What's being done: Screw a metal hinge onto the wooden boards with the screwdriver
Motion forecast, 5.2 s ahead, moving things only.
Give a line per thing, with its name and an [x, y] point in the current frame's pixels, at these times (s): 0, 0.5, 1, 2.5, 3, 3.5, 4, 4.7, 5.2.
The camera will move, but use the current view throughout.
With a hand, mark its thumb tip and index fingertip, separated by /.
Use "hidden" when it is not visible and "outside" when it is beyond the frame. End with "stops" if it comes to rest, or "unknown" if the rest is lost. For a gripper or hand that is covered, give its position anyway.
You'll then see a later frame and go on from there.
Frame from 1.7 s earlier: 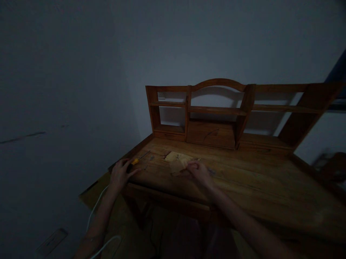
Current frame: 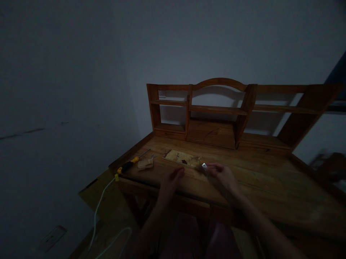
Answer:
metal hinge: [205, 167] [199, 180] [199, 183] [198, 182] [197, 182] [199, 180] [198, 180] [202, 182] [226, 183]
left hand: [182, 171]/[183, 169] [197, 180]/[195, 179] [197, 183]/[196, 179] [196, 179]/[195, 180] [199, 188]/[195, 182] [197, 184]/[196, 183] [200, 183]/[198, 180] [176, 162]/[176, 162] [148, 155]/[147, 156]
right hand: [206, 168]/[205, 166] [201, 181]/[200, 178] [200, 182]/[200, 182] [198, 189]/[201, 188] unknown

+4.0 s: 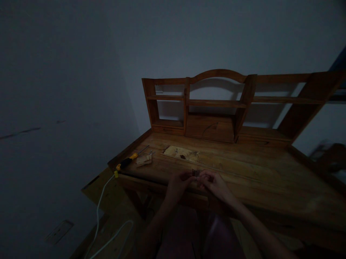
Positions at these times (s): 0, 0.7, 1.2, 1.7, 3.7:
metal hinge: [196, 174] [199, 176] [224, 176] hidden hidden
left hand: [197, 178]/[196, 174] [173, 157]/[174, 157] [146, 151]/[146, 152] [194, 160]/[196, 148] unknown
right hand: [197, 178]/[198, 180] [201, 174]/[203, 183] [237, 169]/[228, 180] [279, 180]/[265, 196] [270, 187]/[265, 189]

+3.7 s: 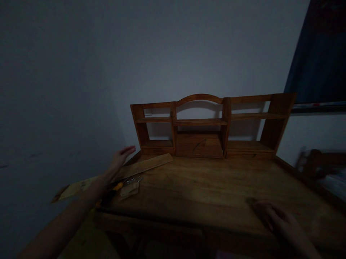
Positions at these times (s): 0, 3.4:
right hand: [263, 206]/[260, 208] [295, 202]/[287, 204]

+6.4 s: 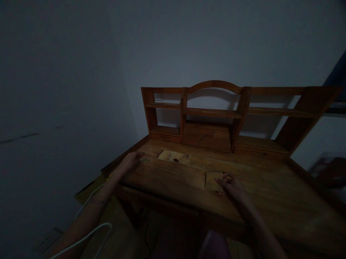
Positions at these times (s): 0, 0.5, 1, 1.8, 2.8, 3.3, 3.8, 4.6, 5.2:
left hand: [142, 159]/[143, 158] [142, 159]/[141, 158] [185, 146]/[182, 146] [207, 155]/[204, 152] [207, 157]/[205, 153] [206, 157]/[206, 154] [208, 157]/[209, 154] [208, 157]/[208, 156] [208, 159]/[208, 158]
right hand: [216, 178]/[222, 178] [217, 179]/[221, 179] [215, 161]/[217, 161] [209, 159]/[206, 157] [210, 158]/[207, 157] [211, 156]/[209, 158] [209, 159]/[208, 160] [212, 157]/[209, 157] [211, 160]/[207, 156]

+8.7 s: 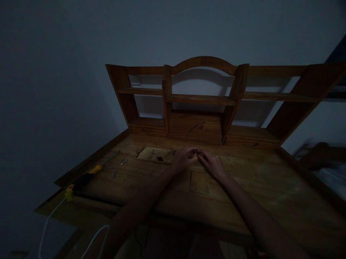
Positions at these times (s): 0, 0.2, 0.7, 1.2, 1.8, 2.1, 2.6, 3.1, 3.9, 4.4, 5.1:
metal hinge: [197, 153] [197, 153] [196, 151] [197, 153] [199, 149] [198, 152] [198, 151] [197, 151] [196, 165] stops
left hand: [196, 156]/[198, 150] [195, 155]/[198, 149] [192, 151]/[196, 150] [194, 152]/[200, 152] [197, 153]/[197, 152] [199, 154]/[197, 154] [192, 149]/[193, 152] [194, 150]/[196, 151] [192, 152]/[195, 151] stops
right hand: [199, 157]/[196, 152] [199, 156]/[196, 152] [201, 155]/[197, 154] [201, 156]/[197, 155] [203, 153]/[201, 152] [201, 155]/[198, 155] [203, 151]/[201, 152] [201, 152]/[199, 154] [195, 163]/[194, 163] [197, 168]/[196, 168] [198, 167]/[197, 168]

